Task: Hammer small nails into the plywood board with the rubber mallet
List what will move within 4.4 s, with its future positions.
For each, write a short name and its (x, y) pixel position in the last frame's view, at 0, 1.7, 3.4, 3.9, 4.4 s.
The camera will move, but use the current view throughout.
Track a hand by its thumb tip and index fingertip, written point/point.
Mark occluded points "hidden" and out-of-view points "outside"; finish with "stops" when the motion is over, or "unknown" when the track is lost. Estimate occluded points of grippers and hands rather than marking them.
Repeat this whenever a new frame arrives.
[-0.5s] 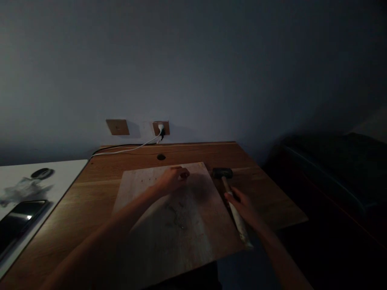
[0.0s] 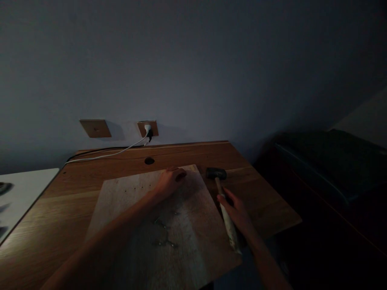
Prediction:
rubber mallet with pale handle: (224, 205) (210, 204) (203, 205) (191, 205) (203, 208)
small metal nail: hidden (177, 187) (174, 177) (173, 178) (172, 179)
left hand: (182, 178)/(186, 176) (176, 198)/(184, 190) (170, 180)/(175, 178) (169, 182)/(175, 170) (149, 218)/(158, 221)
right hand: (218, 194)/(218, 189) (204, 204)/(206, 189) (198, 207)/(199, 191) (186, 206)/(186, 188) (196, 209)/(197, 192)

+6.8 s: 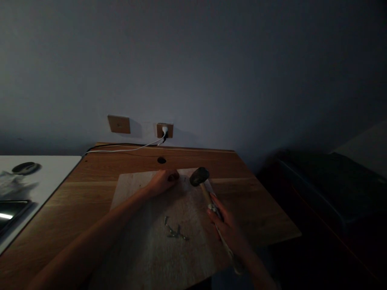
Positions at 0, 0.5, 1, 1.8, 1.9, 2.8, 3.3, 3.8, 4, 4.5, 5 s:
rubber mallet with pale handle: (213, 208) (200, 202) (195, 204) (201, 206) (201, 206) (197, 205) (194, 205) (188, 206) (187, 207) (201, 204) (200, 205)
left hand: (173, 181)/(178, 180) (174, 182)/(180, 174) (171, 182)/(177, 171) (164, 187)/(169, 186) (164, 183)/(171, 180) (164, 182)/(169, 180) (164, 182)/(170, 179) (164, 184)/(171, 173) (164, 183)/(171, 173) (161, 235)/(171, 224) (158, 192)/(163, 192)
right hand: (208, 208)/(209, 194) (196, 204)/(196, 189) (191, 206)/(191, 190) (196, 208)/(197, 192) unknown

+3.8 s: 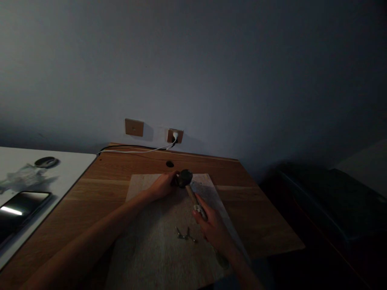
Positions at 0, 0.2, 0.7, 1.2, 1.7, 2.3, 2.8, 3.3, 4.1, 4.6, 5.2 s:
rubber mallet with pale handle: (199, 209) (199, 209) (211, 208) (210, 209) (205, 208) (194, 207) (192, 208) (209, 205) (199, 209) (189, 207) (186, 209)
left hand: (174, 187)/(181, 176) (174, 186)/(181, 177) (173, 235)/(182, 225) (169, 193)/(175, 194) (166, 184)/(172, 184) (166, 185)/(174, 178) (167, 185)/(174, 175) unknown
right hand: (194, 209)/(192, 194) (194, 209)/(193, 194) (205, 208)/(206, 194) (205, 209)/(206, 194) (201, 209)/(202, 194) (189, 209)/(188, 193) (187, 209)/(186, 193) (205, 205)/(204, 191) (195, 210)/(195, 193) (184, 208)/(183, 191) (181, 212)/(179, 194)

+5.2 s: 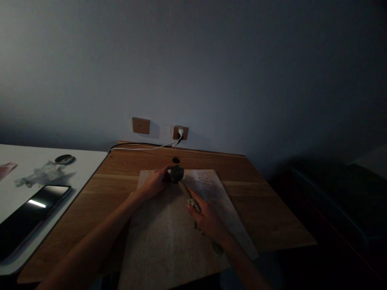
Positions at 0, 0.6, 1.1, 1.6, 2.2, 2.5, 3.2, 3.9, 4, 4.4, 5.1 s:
rubber mallet with pale handle: (192, 202) (222, 199) (220, 204) (202, 201) (191, 197) (190, 197) (188, 199) (212, 202) (210, 202) (190, 199) (179, 197)
small metal nail: hidden hidden hidden hidden hidden hidden hidden hidden (177, 191) (159, 180) (162, 180)
left hand: (166, 181)/(174, 170) (193, 211)/(199, 211) (201, 237)/(196, 235) (162, 176)/(165, 175) (162, 181)/(166, 180) (162, 181)/(168, 173) (161, 181)/(165, 169) (186, 210)/(188, 212) (175, 194)/(178, 194) (157, 181)/(160, 181) (155, 182)/(158, 170)
right hand: (188, 204)/(185, 188) (217, 202)/(221, 185) (216, 207)/(215, 190) (199, 203)/(198, 187) (186, 199)/(185, 183) (184, 200)/(183, 184) (185, 204)/(182, 187) (209, 204)/(207, 188) (206, 205)/(204, 188) (186, 205)/(184, 188) (176, 204)/(174, 184)

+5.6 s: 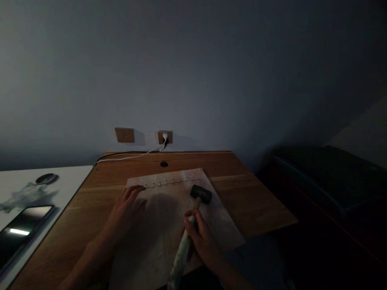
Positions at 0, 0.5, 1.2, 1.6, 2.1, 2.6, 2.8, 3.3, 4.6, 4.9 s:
rubber mallet with pale handle: (189, 226) (173, 233) stops
plywood board: (173, 219) (174, 217) (234, 199) (235, 199) (180, 219) (162, 229) stops
right hand: (185, 220)/(184, 218) (219, 219)/(214, 210) (281, 206)/(277, 199) (284, 204)/(282, 198) (237, 219)/(231, 210) (184, 181)/(186, 180) (184, 181)/(182, 181) (176, 184)/(176, 186) (162, 186)/(160, 187) (161, 184)/(156, 186)

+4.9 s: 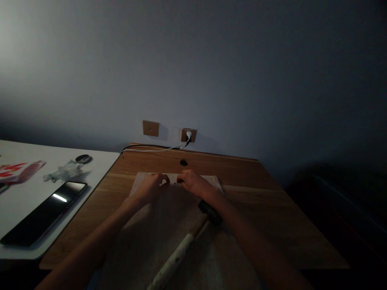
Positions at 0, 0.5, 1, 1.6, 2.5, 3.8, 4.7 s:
plywood board: (177, 230) (177, 230) (177, 230) (177, 230) (177, 230) (166, 222) (164, 216)
left hand: (165, 185)/(167, 184) (168, 177)/(165, 183) (154, 177)/(154, 180) (155, 181)/(160, 183) unknown
right hand: (181, 183)/(176, 184) (176, 182)/(173, 186) (174, 184)/(174, 186) (174, 183)/(172, 186) (166, 193)/(156, 194) (220, 230)/(216, 217) (214, 222)/(212, 211)

